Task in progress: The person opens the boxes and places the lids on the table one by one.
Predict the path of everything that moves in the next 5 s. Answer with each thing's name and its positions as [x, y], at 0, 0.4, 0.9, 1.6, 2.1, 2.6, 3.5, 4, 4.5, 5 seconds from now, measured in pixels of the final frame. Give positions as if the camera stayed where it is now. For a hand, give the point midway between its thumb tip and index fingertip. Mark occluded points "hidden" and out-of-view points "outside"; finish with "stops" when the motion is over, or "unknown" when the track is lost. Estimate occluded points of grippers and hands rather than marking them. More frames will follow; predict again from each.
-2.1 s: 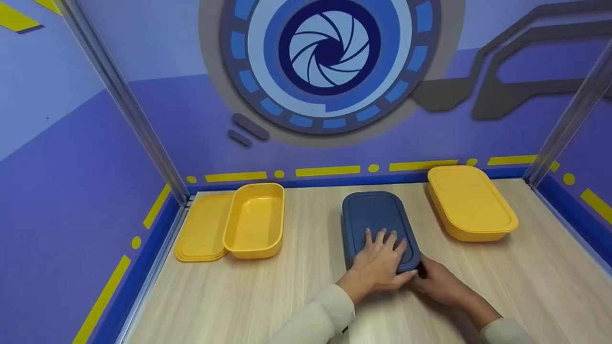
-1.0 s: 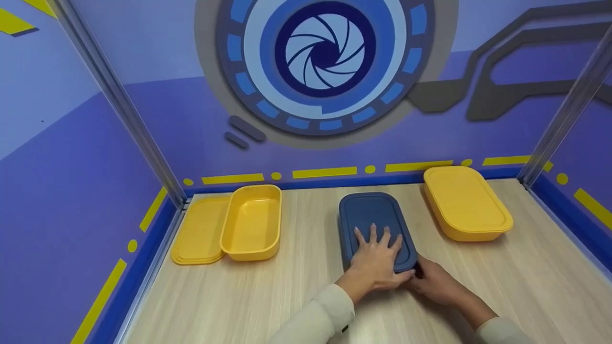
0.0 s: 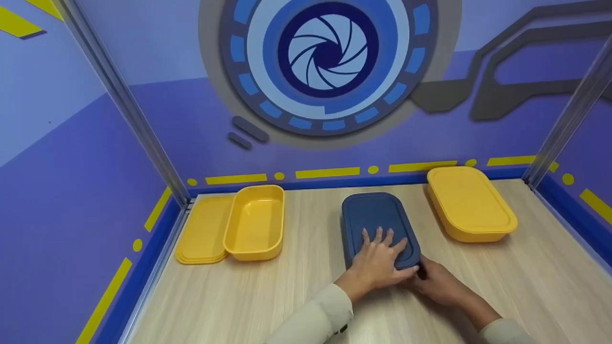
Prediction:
dark blue lid: [381, 229] [380, 229] [380, 229] [380, 229] [379, 229] [380, 229] [379, 227] [377, 226] [373, 226] [368, 225]
left hand: [415, 256] [414, 257] [414, 258] [414, 256] [413, 257] [413, 257] [413, 249] [411, 247] [405, 246] [395, 243]

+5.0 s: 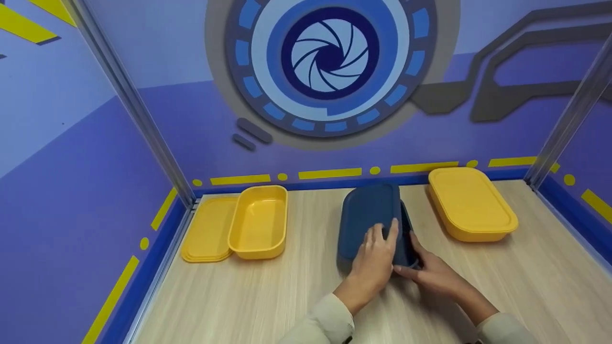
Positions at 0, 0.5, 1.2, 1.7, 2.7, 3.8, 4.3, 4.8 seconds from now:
dark blue lid: [369, 225] [362, 205] [342, 209] [330, 214] [326, 227] [313, 226] stops
dark blue box: [385, 234] [388, 232] [388, 231] [388, 232] [389, 231] [389, 231] [386, 230] [372, 224]
left hand: [396, 242] [371, 224] [338, 221] [320, 226] [321, 247] [312, 249] [312, 249] [317, 247]
right hand: [405, 251] [411, 249] [412, 249] [412, 249] [413, 249] [413, 249] [410, 247] [394, 239]

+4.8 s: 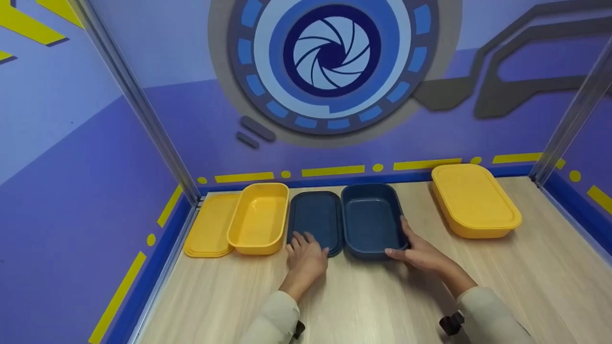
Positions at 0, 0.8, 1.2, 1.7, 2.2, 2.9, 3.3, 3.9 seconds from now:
yellow lid: [476, 196] [476, 196] [476, 196] [477, 194] [472, 203] [450, 227] [449, 229] [447, 231]
yellow box: [474, 206] [474, 206] [474, 206] [474, 205] [469, 213] [447, 235] [445, 237] [444, 239]
left hand: [320, 243] [335, 254] [333, 259] [332, 263] [346, 273] [389, 277] [415, 273] [423, 264]
right hand: [397, 235] [392, 229] [434, 207] [464, 213] [453, 224] [434, 249] stops

